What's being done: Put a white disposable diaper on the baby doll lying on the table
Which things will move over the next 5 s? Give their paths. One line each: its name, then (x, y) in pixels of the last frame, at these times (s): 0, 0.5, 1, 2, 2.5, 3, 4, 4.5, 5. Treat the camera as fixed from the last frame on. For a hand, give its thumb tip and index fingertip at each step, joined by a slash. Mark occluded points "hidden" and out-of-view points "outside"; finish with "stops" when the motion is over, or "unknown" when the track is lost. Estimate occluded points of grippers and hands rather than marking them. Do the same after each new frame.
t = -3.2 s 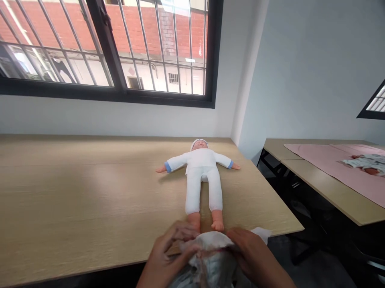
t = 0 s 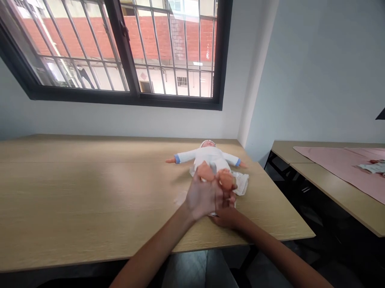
left hand: (211, 166)/(230, 175) (212, 197)/(225, 205) (214, 200)/(224, 210) (216, 199)/(224, 208) (212, 203)/(228, 200) (186, 210)/(212, 199) (186, 217)/(205, 207) (208, 211)/(204, 199) (196, 208)/(198, 192)

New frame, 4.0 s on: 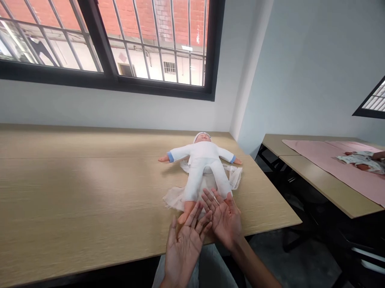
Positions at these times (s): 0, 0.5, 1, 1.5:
white disposable diaper: (207, 182) (208, 182) (204, 186) (211, 166)
left hand: (178, 216)/(198, 204) (201, 208)/(196, 195) (189, 205)/(190, 189) (189, 208)/(193, 189)
right hand: (228, 193)/(213, 188) (206, 214)/(202, 204) (214, 199)/(209, 202) (223, 152)/(221, 158)

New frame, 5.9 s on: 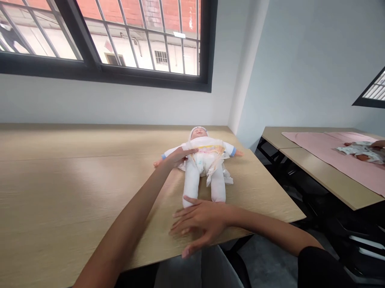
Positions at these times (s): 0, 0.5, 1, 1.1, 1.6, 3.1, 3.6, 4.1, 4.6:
right hand: (188, 258)/(171, 242) (181, 244)/(166, 225) (226, 146)/(221, 150) (225, 147)/(220, 151) (223, 150)/(222, 151) (219, 152)/(222, 148) (220, 146)/(221, 142) (220, 150)/(224, 149) (217, 151)/(215, 150)

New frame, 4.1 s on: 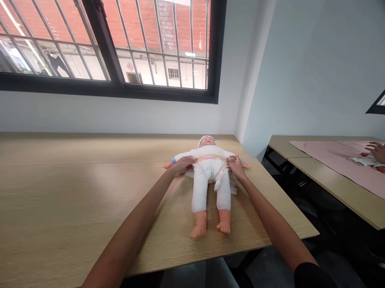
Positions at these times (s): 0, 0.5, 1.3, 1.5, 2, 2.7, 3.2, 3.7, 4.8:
left hand: (198, 157)/(194, 161) (220, 166)/(220, 157) (222, 172)/(222, 160) (222, 172)/(224, 160) (222, 172)/(222, 162) (222, 171)/(221, 158) stops
right hand: (227, 158)/(231, 157) (224, 158)/(221, 158) (226, 157)/(225, 158) (227, 156)/(227, 157) (228, 155)/(227, 158) (228, 155)/(228, 154) (224, 160)/(222, 161) (230, 160)/(231, 163) (231, 184)/(229, 181)

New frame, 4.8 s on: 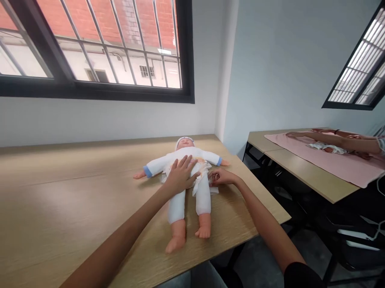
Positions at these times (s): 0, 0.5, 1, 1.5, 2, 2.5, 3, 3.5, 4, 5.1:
left hand: (198, 173)/(196, 161) (197, 172)/(197, 162) (219, 189)/(216, 175) (215, 178)/(215, 182) (209, 172)/(211, 171) (210, 164)/(209, 166) (215, 169)/(213, 170) (208, 166)/(210, 169) (209, 169)/(212, 168) (212, 175)/(211, 172)
right hand: (211, 186)/(209, 183) (207, 175)/(210, 176) (211, 174)/(211, 171) (214, 173)/(213, 170) (215, 174)/(214, 169) (218, 170)/(214, 165) (217, 170)/(214, 164) (218, 173)/(213, 164) (218, 169)/(216, 160) (216, 168)/(215, 156)

